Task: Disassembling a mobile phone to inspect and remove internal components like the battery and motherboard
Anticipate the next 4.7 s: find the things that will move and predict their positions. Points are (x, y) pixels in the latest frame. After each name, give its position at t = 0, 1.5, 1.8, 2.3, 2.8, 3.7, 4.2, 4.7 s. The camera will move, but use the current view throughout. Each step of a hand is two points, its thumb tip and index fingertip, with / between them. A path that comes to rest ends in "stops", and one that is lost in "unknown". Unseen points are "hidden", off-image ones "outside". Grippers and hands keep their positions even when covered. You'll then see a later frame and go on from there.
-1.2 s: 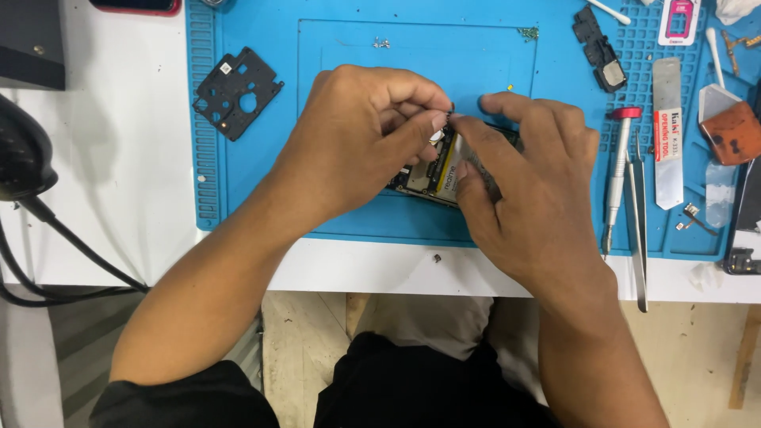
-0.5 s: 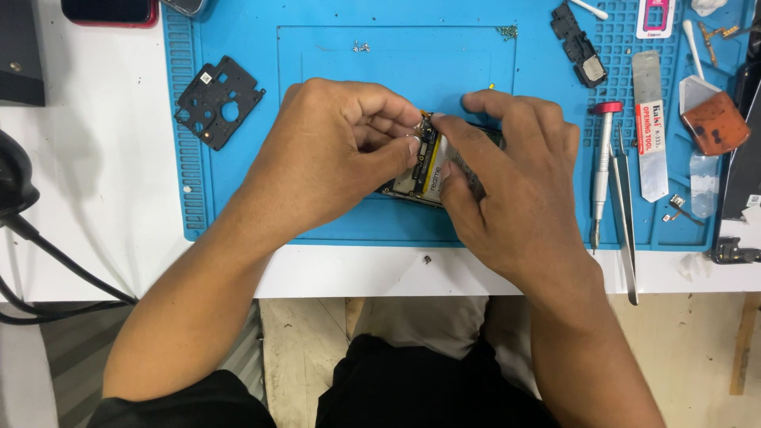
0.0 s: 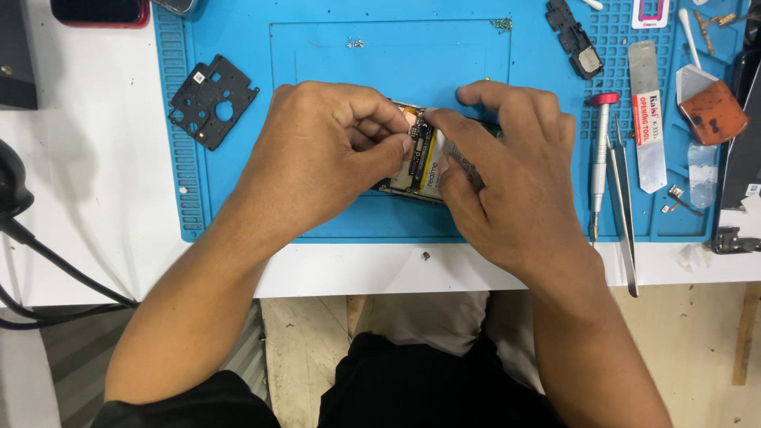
left hand: (408, 140)/(414, 135) (417, 143)/(421, 146) (415, 142)/(420, 143) (415, 143)/(421, 145) (413, 147)/(421, 146) (413, 145)/(416, 146) (406, 143)/(401, 141) (199, 53)/(144, 32)
right hand: (454, 160)/(435, 112) (459, 154)/(435, 116) (462, 156)/(435, 115) (462, 154)/(435, 117) (450, 143)/(433, 120) (458, 147)/(437, 122) (452, 143)/(440, 127) (465, 152)/(437, 115)

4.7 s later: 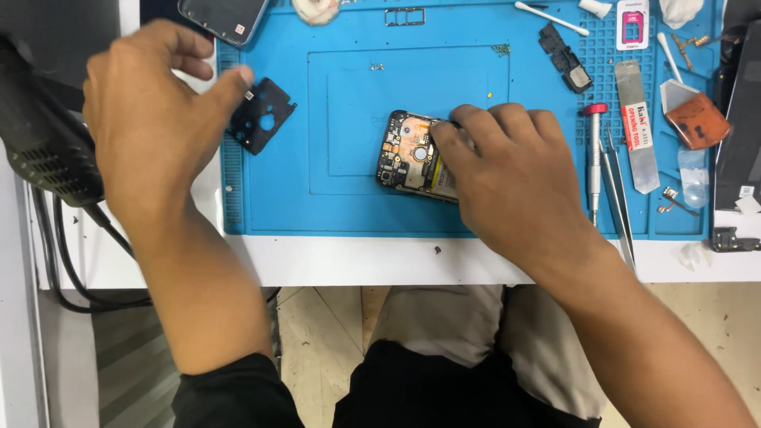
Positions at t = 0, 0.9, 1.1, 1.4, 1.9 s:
black plastic motherboard cover: (262, 114) (405, 141) (413, 145) (424, 146) (421, 150)
left hand: (252, 77)/(212, 62) (418, 170)/(413, 97) (432, 165)/(410, 105) (443, 165)/(410, 111) (413, 199)/(429, 113)
right hand: (468, 155)/(443, 123) (526, 197)/(536, 170) (528, 199)/(538, 175) (531, 199)/(538, 178) (542, 200)/(545, 190)

